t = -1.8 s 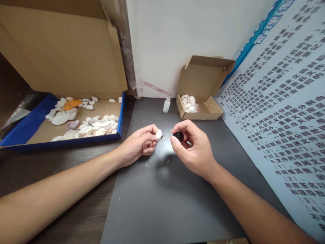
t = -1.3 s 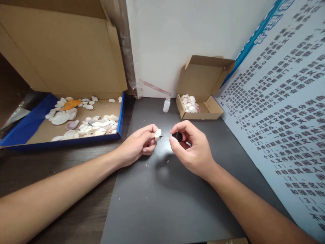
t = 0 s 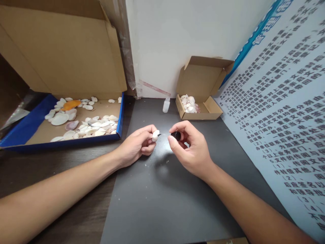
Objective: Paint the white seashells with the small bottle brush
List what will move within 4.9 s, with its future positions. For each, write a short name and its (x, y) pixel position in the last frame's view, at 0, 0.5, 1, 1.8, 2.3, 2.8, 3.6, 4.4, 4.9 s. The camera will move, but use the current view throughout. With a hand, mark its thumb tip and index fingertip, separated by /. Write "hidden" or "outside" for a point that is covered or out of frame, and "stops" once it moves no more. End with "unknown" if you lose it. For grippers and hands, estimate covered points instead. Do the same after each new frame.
small bottle brush with black cap: (174, 136) (174, 135) (174, 136) (173, 135) (174, 136) (174, 136) (176, 131) stops
left hand: (156, 137)/(153, 138) (154, 141)/(154, 139) (155, 138)/(152, 139) (154, 134)/(151, 140) (156, 130)/(150, 139) (155, 138)/(152, 140) (161, 133)/(156, 138) (160, 132)/(155, 137) (157, 134)/(154, 137)
right hand: (170, 139)/(171, 136) (170, 138)/(171, 135) (170, 138)/(171, 136) (170, 139)/(170, 136) (170, 139)/(170, 136) (170, 139)/(170, 136) (173, 133)/(175, 130) stops

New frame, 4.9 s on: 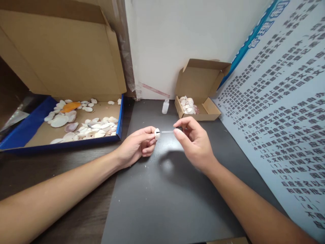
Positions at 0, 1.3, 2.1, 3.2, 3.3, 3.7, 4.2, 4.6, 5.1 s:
small white seashell: (157, 134) (156, 131) (154, 130) (158, 137) (158, 137) (158, 138) (155, 138) stops
left hand: (157, 136)/(154, 138) (157, 132)/(155, 136) (156, 131)/(147, 137) (159, 140)/(153, 141) (160, 140)/(154, 142) (159, 140)/(154, 142) (153, 141)/(151, 142) stops
right hand: (173, 132)/(174, 130) (171, 136)/(172, 136) (171, 137)/(172, 135) (171, 136)/(176, 130) (172, 136)/(176, 130) (172, 136)/(177, 131) (171, 137)/(174, 133) stops

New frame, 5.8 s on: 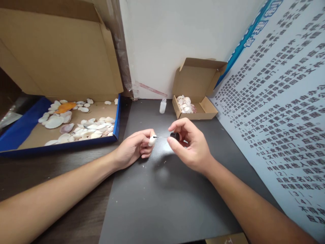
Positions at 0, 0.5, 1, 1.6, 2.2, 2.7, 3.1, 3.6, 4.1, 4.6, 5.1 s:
small white seashell: (152, 140) (154, 139) (157, 136) (157, 136) (157, 137) (155, 137) (155, 137) (153, 137) (157, 150) (157, 150) (156, 145)
small bottle brush with black cap: (172, 136) (172, 135) (174, 133) (175, 132) (174, 133) (173, 134) (172, 134) (172, 134) (168, 137) (174, 126) (175, 126)
left hand: (152, 143)/(148, 143) (155, 141)/(150, 142) (160, 138)/(155, 141) (159, 138)/(155, 141) (158, 139)/(155, 141) (155, 140)/(153, 142) (156, 137)/(153, 142) (153, 141)/(149, 141) (152, 140)/(150, 139) (164, 150)/(167, 154) (181, 165)/(180, 167)
right hand: (168, 139)/(171, 134) (168, 138)/(171, 133) (170, 135)/(172, 131) (171, 135)/(173, 131) (171, 134)/(173, 130) (170, 137)/(172, 132) (169, 137)/(171, 133) (169, 137)/(171, 135) (165, 140)/(167, 137) (174, 126)/(176, 126) (174, 126)/(176, 126)

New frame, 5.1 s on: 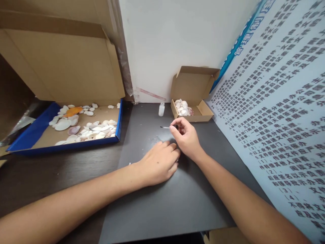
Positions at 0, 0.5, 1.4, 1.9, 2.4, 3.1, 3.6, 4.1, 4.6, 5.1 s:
small white seashell: (154, 145) (153, 140) (150, 137) (151, 139) (150, 136) (149, 135) (149, 138) (152, 141) stops
small bottle brush with black cap: (172, 127) (170, 132) (172, 136) (174, 144) (176, 153) (166, 141) (170, 136) (169, 139) stops
left hand: (177, 163)/(176, 165) (156, 143)/(153, 145) (151, 138)/(150, 141) (152, 140)/(150, 142) (151, 138)/(149, 140) (151, 137)/(146, 139) (152, 141)/(148, 141) (156, 141)/(151, 145) (157, 142)/(151, 146) (156, 144)/(150, 146)
right hand: (171, 128)/(172, 127) (171, 130)/(171, 131) (170, 140)/(168, 131) unknown

